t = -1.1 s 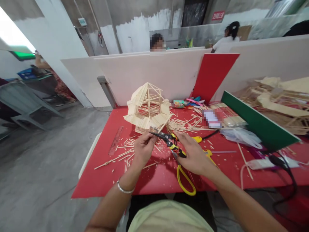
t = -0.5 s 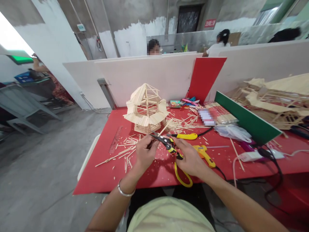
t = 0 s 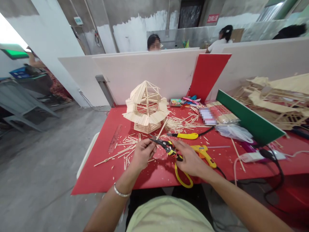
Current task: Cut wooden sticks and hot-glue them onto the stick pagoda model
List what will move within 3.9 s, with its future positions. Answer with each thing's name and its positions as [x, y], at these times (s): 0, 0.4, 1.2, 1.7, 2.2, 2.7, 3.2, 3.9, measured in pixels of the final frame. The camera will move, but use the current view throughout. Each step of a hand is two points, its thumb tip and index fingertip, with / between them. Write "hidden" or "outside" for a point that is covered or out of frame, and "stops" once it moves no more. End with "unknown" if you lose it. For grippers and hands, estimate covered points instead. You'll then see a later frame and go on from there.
black and yellow cutting pliers: [169, 148] [172, 153] [167, 144] [168, 147] [154, 156] stops
yellow-handled scissors: [180, 169] [180, 169] [180, 169] [180, 169] [177, 164] [181, 165] [174, 162] [173, 164]
thin wooden stick: [159, 135] [158, 139] [143, 144] [143, 145] [149, 144] [155, 143] [156, 146] [154, 147]
left hand: [156, 142]/[155, 149] [153, 147]/[156, 147] [141, 137]/[143, 140] [145, 144]/[146, 144] [152, 142]/[155, 143] [159, 143]/[159, 143] [161, 147]/[161, 145] [159, 147]/[161, 151]
right hand: [176, 159]/[170, 141] [182, 168]/[167, 149] [178, 151]/[173, 135] [174, 155]/[171, 140] [174, 162]/[175, 156] [187, 171]/[185, 155] [171, 162]/[173, 148] [169, 164]/[171, 151]

